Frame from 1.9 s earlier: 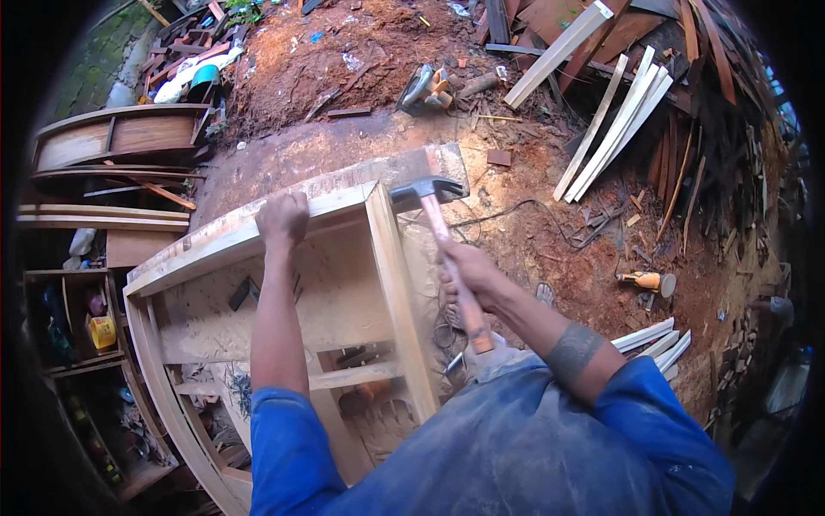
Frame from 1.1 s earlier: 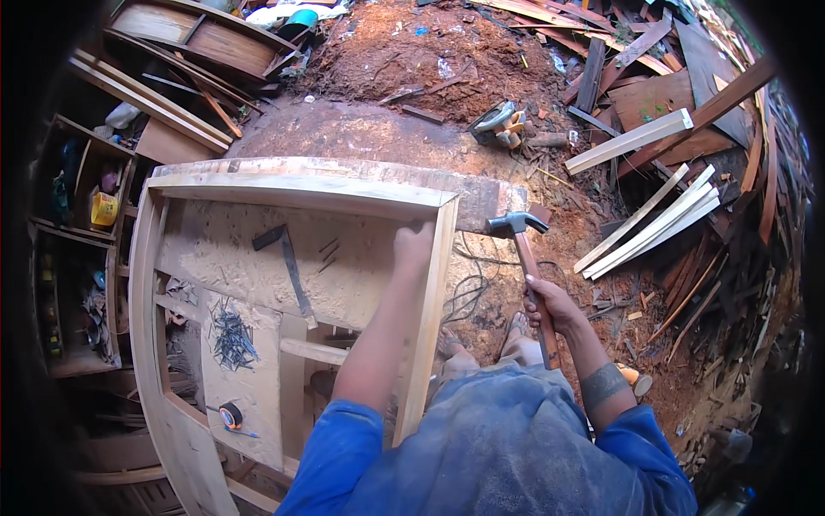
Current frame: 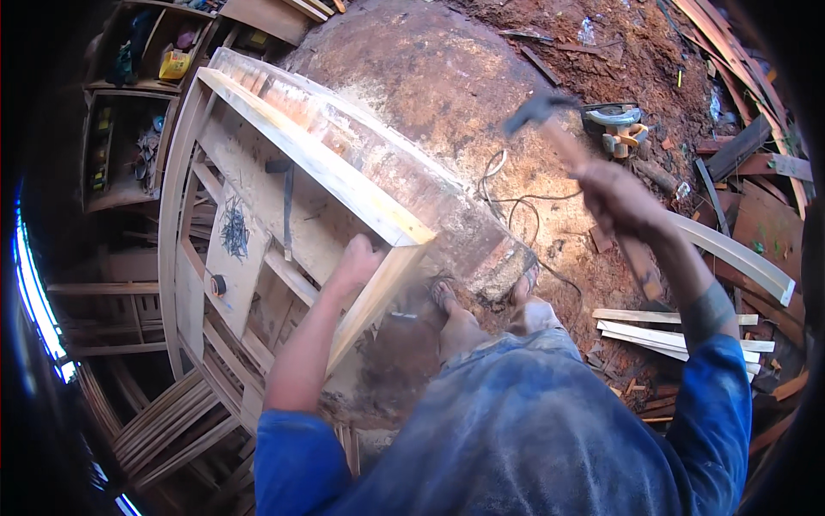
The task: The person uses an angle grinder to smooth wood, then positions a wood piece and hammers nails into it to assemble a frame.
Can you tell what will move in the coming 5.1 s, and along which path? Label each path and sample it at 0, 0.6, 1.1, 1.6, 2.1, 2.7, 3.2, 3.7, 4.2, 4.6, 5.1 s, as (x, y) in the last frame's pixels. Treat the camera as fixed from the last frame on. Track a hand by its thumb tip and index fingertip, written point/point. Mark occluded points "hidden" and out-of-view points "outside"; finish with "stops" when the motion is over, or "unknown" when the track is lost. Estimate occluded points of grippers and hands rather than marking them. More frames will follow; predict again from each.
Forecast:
claw hammer with wooden handle: (583, 168) (514, 226) (515, 242) (529, 241) (631, 313) (618, 270) (294, 221) (306, 200) (304, 197) (304, 197) hidden
left hand: (386, 247)/(372, 250) (381, 242)/(366, 239) (394, 245)/(384, 237) (384, 225)/(368, 212) (312, 142)/(275, 128) (336, 99)/(298, 99) (293, 409)/(300, 393) (489, 425)/(492, 425) (452, 414)/(454, 413) (462, 442)/(466, 439) (399, 478)/(401, 475)
right hand: (577, 167)/(588, 189) (544, 185)/(539, 202) (513, 244)/(523, 259) (526, 254)/(528, 264) (623, 318)/(618, 330) (609, 298)/(612, 291) (332, 264)/(333, 249) (317, 223)/(313, 202) (316, 325)/(335, 304) (297, 264)/(293, 248) (257, 446)/(253, 439)

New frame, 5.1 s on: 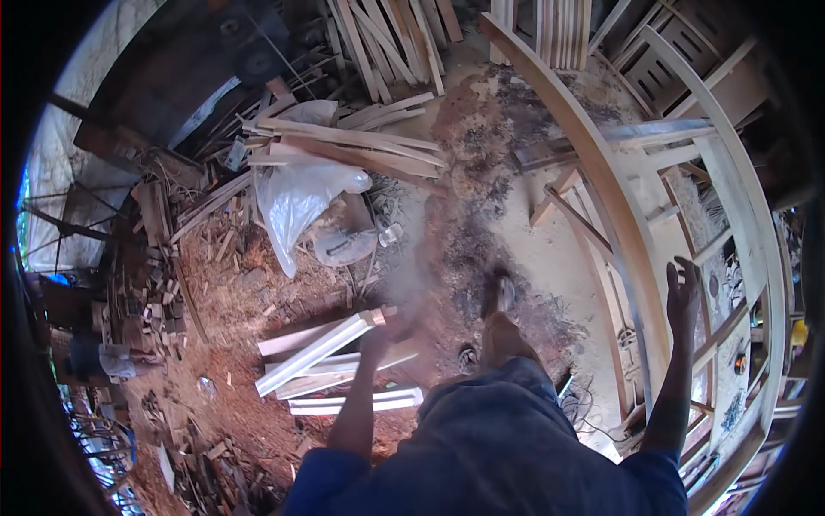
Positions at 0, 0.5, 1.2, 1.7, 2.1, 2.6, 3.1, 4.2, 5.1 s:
long pale wood strip: hidden hidden (315, 171) (309, 166) (317, 137) (312, 132) (340, 138) (333, 158) (354, 174)
left hand: (387, 332)/(389, 329) (356, 296)/(353, 295) (274, 168)/(270, 156) (261, 182)/(256, 170) (258, 150)/(260, 142) (240, 128)/(244, 123) (276, 139)/(279, 127) (288, 167)/(289, 163) (312, 187)/(314, 179)
right hand: (674, 267)/(679, 260) (581, 98)/(584, 96) (523, 118)/(528, 121) (485, 114)/(493, 119) (478, 133)/(485, 136) (486, 164)/(494, 172) (503, 232)/(510, 241) (483, 242)/(487, 252) (456, 234)/(462, 249)

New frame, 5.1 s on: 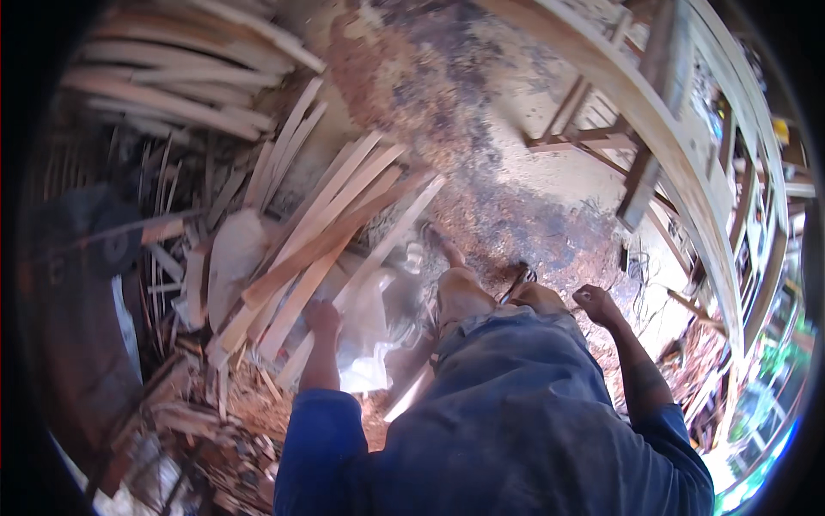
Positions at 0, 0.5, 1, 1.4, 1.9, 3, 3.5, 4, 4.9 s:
long pale wood strip: (367, 268) (388, 259) (504, 241) (648, 321) (749, 311) (759, 269) (763, 280) stops
left hand: (340, 318)/(327, 306) (322, 346)/(307, 339) (377, 321)/(364, 312) (633, 327)/(625, 311) (737, 350)/(742, 334) (749, 324)/(758, 314) (746, 337)/(746, 332) (754, 312)/(752, 310) (735, 305)/(733, 305)
right hand: (575, 296)/(577, 295) (603, 350)/(600, 352) (580, 353)/(577, 354) (541, 383)/(534, 382) (584, 413)/(581, 412) (682, 394)/(679, 395) (713, 380)/(709, 380) (735, 348)/(732, 346) (773, 282)/(771, 279)

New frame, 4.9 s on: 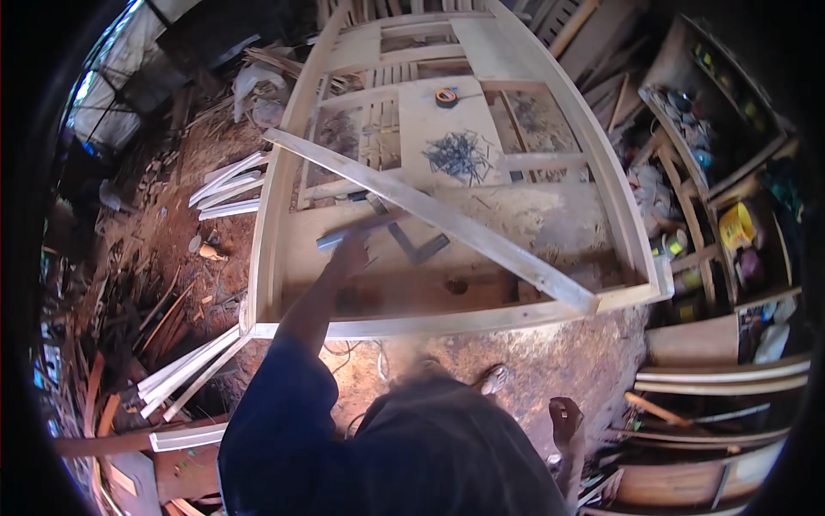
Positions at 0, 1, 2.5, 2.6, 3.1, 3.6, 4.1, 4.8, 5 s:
claw hammer with wooden handle: (355, 230) (355, 230) (670, 358) (661, 352) (714, 353) (688, 387) (620, 356) (606, 344) (602, 353)
long pale wood strip: (432, 210) (432, 210) (443, 226) (446, 227) (441, 230) (445, 231) (446, 228) (436, 220) (437, 217)
left hand: (362, 250)/(359, 246) (268, 281)/(275, 271) (579, 293)/(586, 297) (579, 293)/(586, 297) (572, 245)/(577, 245) (578, 244)/(579, 247) (577, 241)/(579, 246) (522, 233)/(523, 241) (415, 259)/(414, 264)
right hand: (553, 404)/(554, 402) (370, 232)/(374, 231) (639, 381)/(649, 380) (634, 379)/(643, 379) (678, 371)/(681, 370) (662, 390)/(673, 378) (627, 378)/(629, 380) (599, 371)/(610, 369) (597, 378)/(603, 382)

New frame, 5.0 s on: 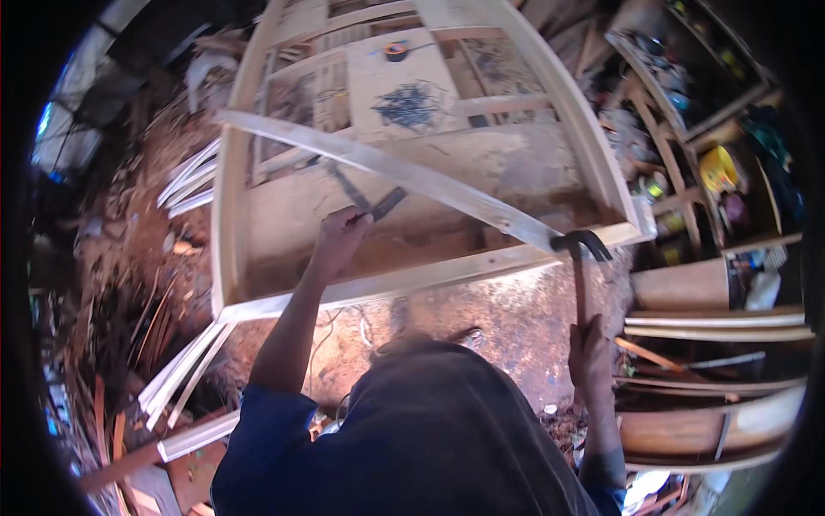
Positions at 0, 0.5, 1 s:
claw hammer with wooden handle: (580, 297) (723, 289) (571, 313)
left hand: (364, 218)/(365, 224) (323, 229)/(314, 230) (277, 210)/(284, 206)
right hand: (578, 324)/(585, 328) (693, 315)/(691, 312) (557, 327)/(568, 328)

